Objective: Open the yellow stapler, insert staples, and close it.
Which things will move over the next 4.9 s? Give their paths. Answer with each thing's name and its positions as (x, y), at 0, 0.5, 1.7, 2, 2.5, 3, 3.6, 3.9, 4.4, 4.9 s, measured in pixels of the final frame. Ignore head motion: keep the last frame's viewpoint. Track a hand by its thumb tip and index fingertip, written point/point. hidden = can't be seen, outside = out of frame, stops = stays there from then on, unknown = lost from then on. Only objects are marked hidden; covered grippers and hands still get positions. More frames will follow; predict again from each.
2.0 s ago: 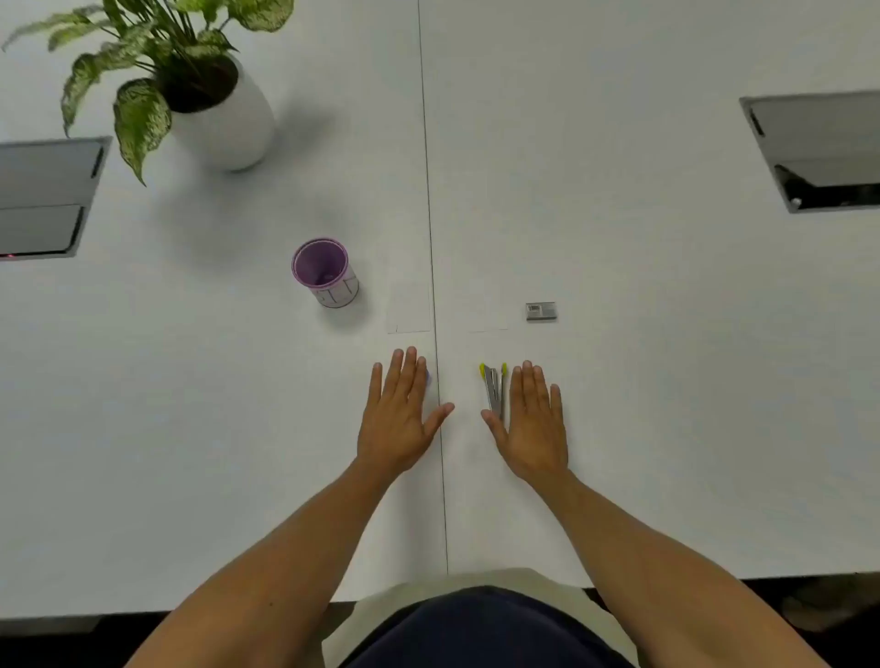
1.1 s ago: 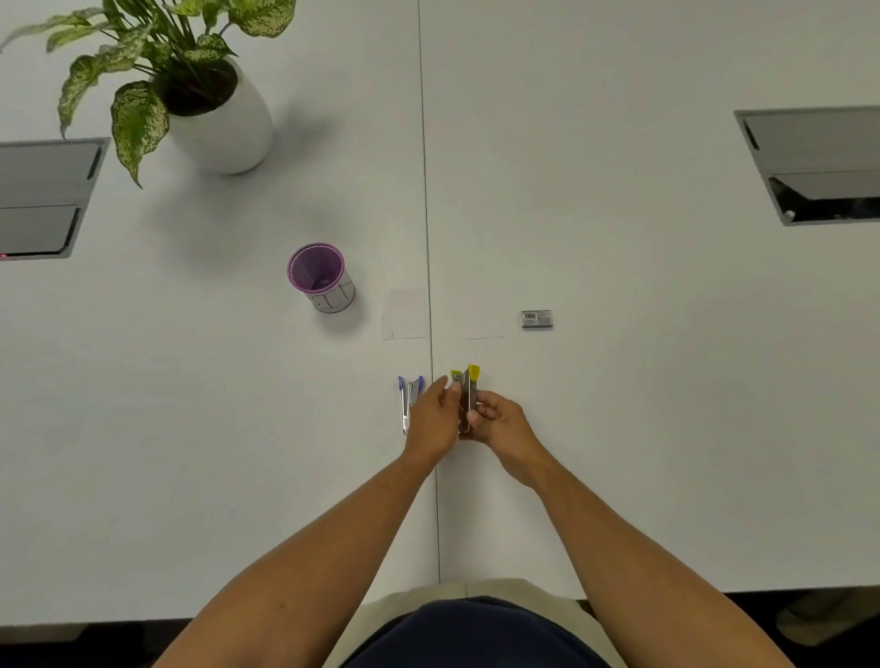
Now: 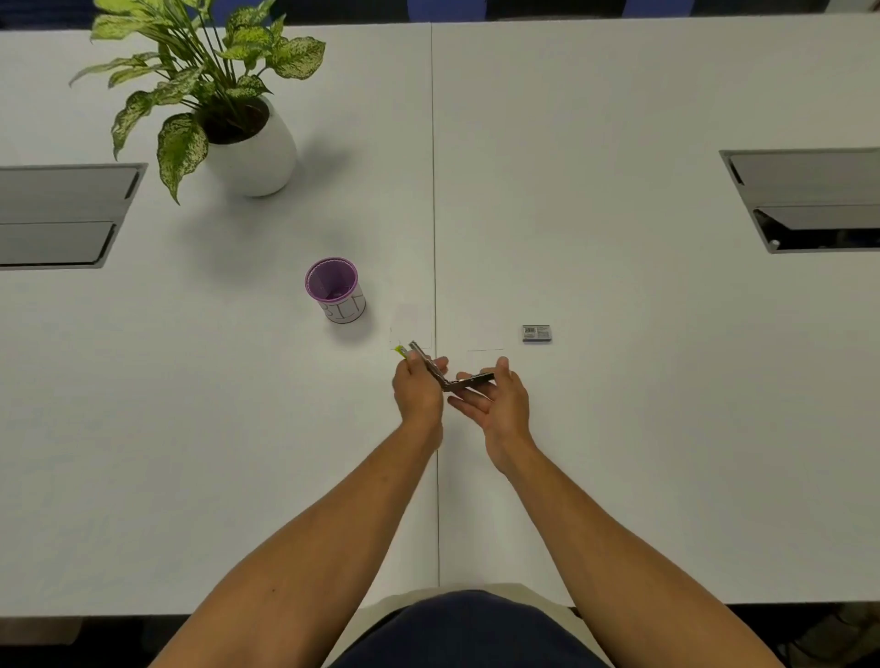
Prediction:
yellow stapler: (444, 381) (456, 398) (473, 407) (475, 408) (473, 406) (476, 413) (483, 419) stops
small staple box: (536, 333) (536, 333) (536, 333) (536, 333) (536, 333) (536, 333) (536, 333) (536, 333) (533, 351) (515, 375)
left hand: (408, 354)/(433, 358) (443, 343)/(472, 359) (467, 366)/(466, 356) (465, 377)/(467, 370) (466, 390)/(477, 371) (468, 401)/(480, 399) (476, 412)/(482, 413) (485, 406)/(486, 406) (489, 405)/(485, 405) (500, 403)/(484, 368)
right hand: (496, 361)/(475, 376) (462, 376)/(438, 384) (470, 383)/(456, 390) (470, 384)/(454, 387) (475, 383)/(455, 377) (481, 394)/(462, 391) (531, 390)/(532, 384) (541, 354)/(551, 328) (547, 361)/(540, 343) (520, 389)/(515, 367)

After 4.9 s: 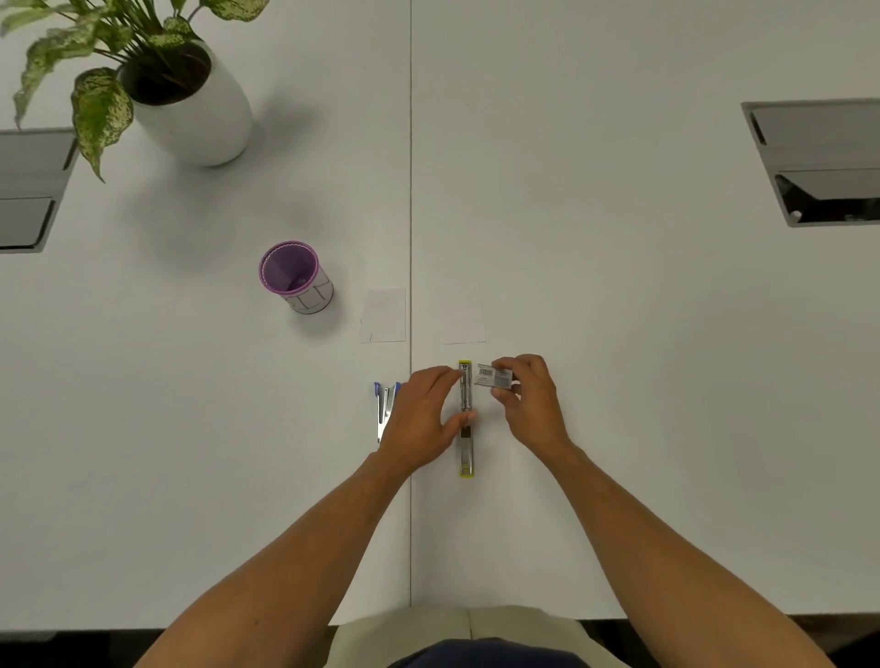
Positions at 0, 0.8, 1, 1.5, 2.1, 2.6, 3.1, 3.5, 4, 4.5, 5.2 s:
small staple box: (494, 376) (479, 399) (481, 400) (485, 399) (493, 395) (488, 392) (489, 393) (492, 394) (496, 393) (510, 393) (527, 407)
strip of staples: hidden hidden hidden hidden hidden hidden hidden (464, 389) (464, 390) (446, 389) (441, 421)
left hand: (475, 411)/(459, 370) (471, 415)/(463, 379) (468, 417)/(461, 384) (464, 415)/(461, 385) (462, 395)/(464, 385) (458, 387)/(457, 387) (461, 390)/(459, 400) (460, 393)/(459, 409) (447, 384)/(448, 394) (430, 391)/(429, 390) (440, 419)/(434, 420)
right hand: (499, 391)/(495, 367) (483, 399)/(496, 399) (487, 400)/(491, 400) (495, 395)/(491, 397) (486, 392)/(501, 392) (478, 392)/(495, 392) (479, 392)/(498, 393) (483, 395)/(499, 393) (492, 395)/(501, 391) (509, 395)/(518, 396) (525, 409)/(534, 406)

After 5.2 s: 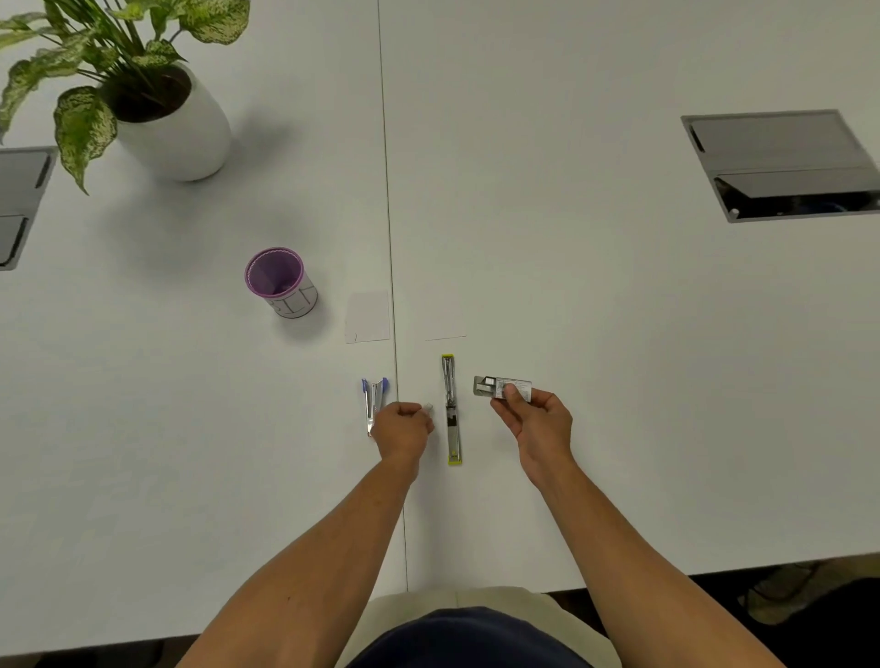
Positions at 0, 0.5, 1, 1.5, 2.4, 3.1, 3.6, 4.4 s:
small staple box: (509, 388) (503, 383) (486, 386) (476, 382) (469, 390) stops
left hand: (427, 409)/(422, 410) (422, 416)/(422, 420) (449, 386)/(449, 373) (445, 380)/(448, 365) (436, 389)/(439, 385) (433, 387)/(429, 389) (440, 381)/(433, 390) (429, 368)/(431, 378)
right hand: (507, 390)/(514, 388) (501, 384)/(510, 383) (483, 386)/(488, 383) (477, 383)/(474, 380) (463, 391)/(468, 387) stops

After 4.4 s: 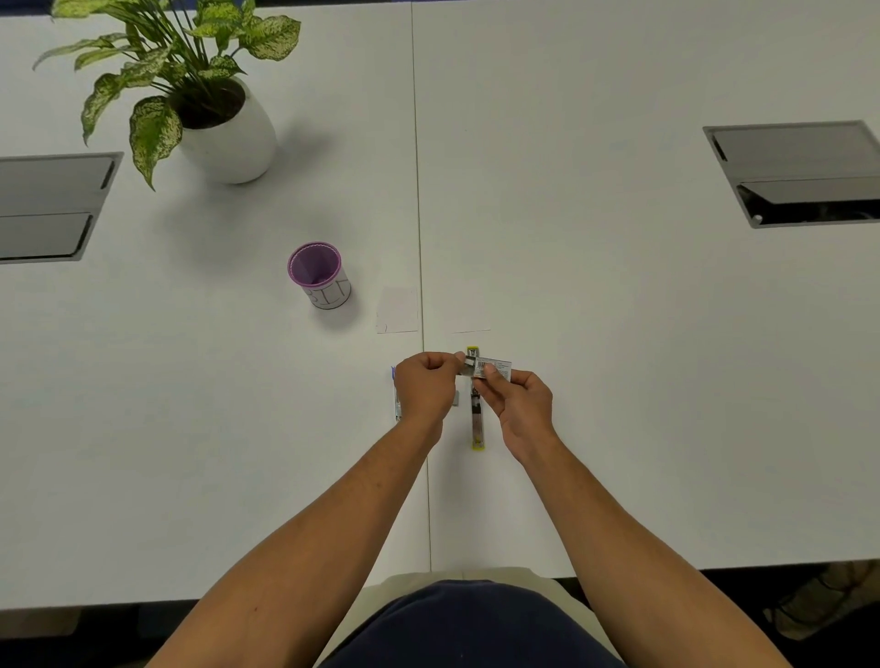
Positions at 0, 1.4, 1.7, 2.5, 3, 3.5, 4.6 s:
left hand: (459, 351)/(460, 360) (471, 361)/(470, 357) (471, 363)/(471, 353) (469, 366)/(471, 351) (473, 371)/(477, 350) (480, 367)/(475, 349) (475, 356)/(478, 349)
right hand: (486, 370)/(494, 369) (486, 364)/(493, 363) (488, 363)/(507, 358) (489, 365)/(509, 357) (490, 366)/(507, 359) (490, 364)/(507, 354) (487, 359)/(508, 352)

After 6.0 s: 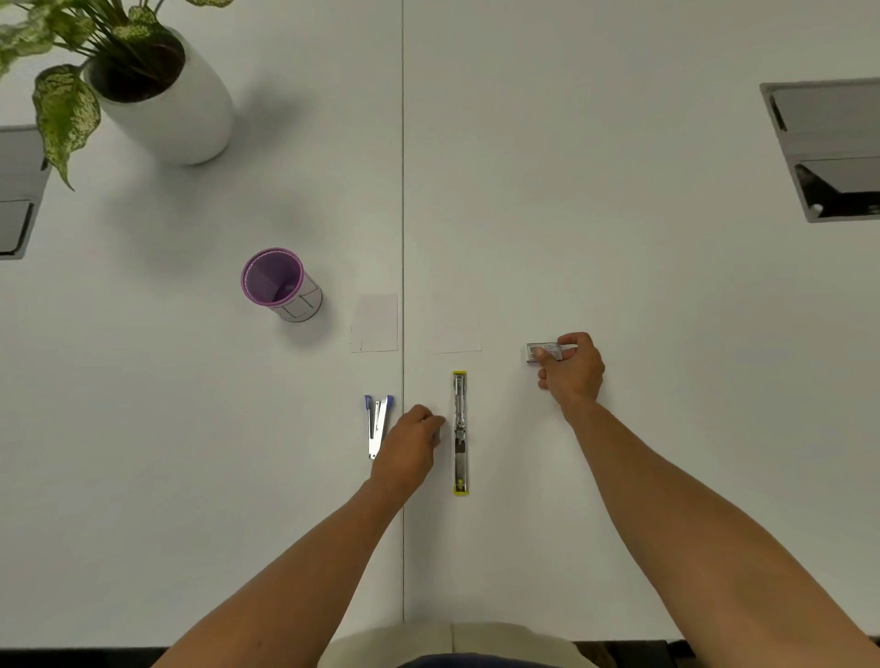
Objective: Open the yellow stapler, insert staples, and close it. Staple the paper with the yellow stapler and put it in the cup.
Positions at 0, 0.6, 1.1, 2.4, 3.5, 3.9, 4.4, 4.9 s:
yellow stapler: (461, 432) (461, 432) (461, 436) (455, 449) (465, 443) (458, 444) stops
left hand: (426, 436)/(437, 426) (427, 429)/(432, 412) (425, 425)/(428, 407) (446, 419)/(443, 400) (462, 423)/(435, 378) (434, 411)/(426, 383) (435, 395)/(426, 384) (431, 390)/(425, 378)
right hand: (538, 353)/(559, 345) (474, 406)/(494, 400) (459, 431)/(462, 432) (449, 442)/(452, 435) (455, 440)/(458, 429) (450, 443)/(452, 434) (455, 439)/(456, 429) (445, 432)/(437, 422)

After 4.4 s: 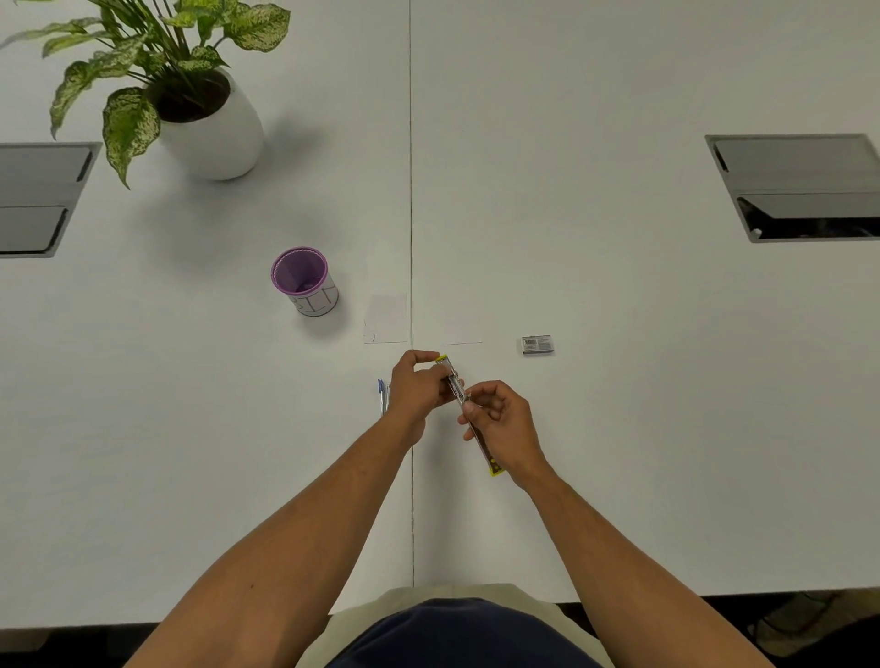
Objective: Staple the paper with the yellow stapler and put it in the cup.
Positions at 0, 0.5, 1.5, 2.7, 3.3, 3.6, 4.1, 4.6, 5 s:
yellow stapler: (469, 413) (465, 412) (459, 395) (465, 388) (466, 388) (482, 379) (482, 375) (481, 383) (481, 383)
left hand: (447, 367)/(439, 359) (445, 361)/(439, 352) (436, 357)/(432, 346) (467, 373)/(464, 363) (472, 371)/(469, 360) (460, 353)/(448, 343) (458, 330)/(451, 291) (454, 324)/(452, 326) (466, 326)/(467, 324)
right hand: (466, 404)/(467, 395) (458, 396)/(450, 390) (494, 365)/(466, 396) (460, 380)/(462, 359) (456, 384)/(463, 363) (476, 379)/(481, 380) (470, 375)/(487, 376) (490, 342)/(500, 333) (469, 319)/(466, 314)

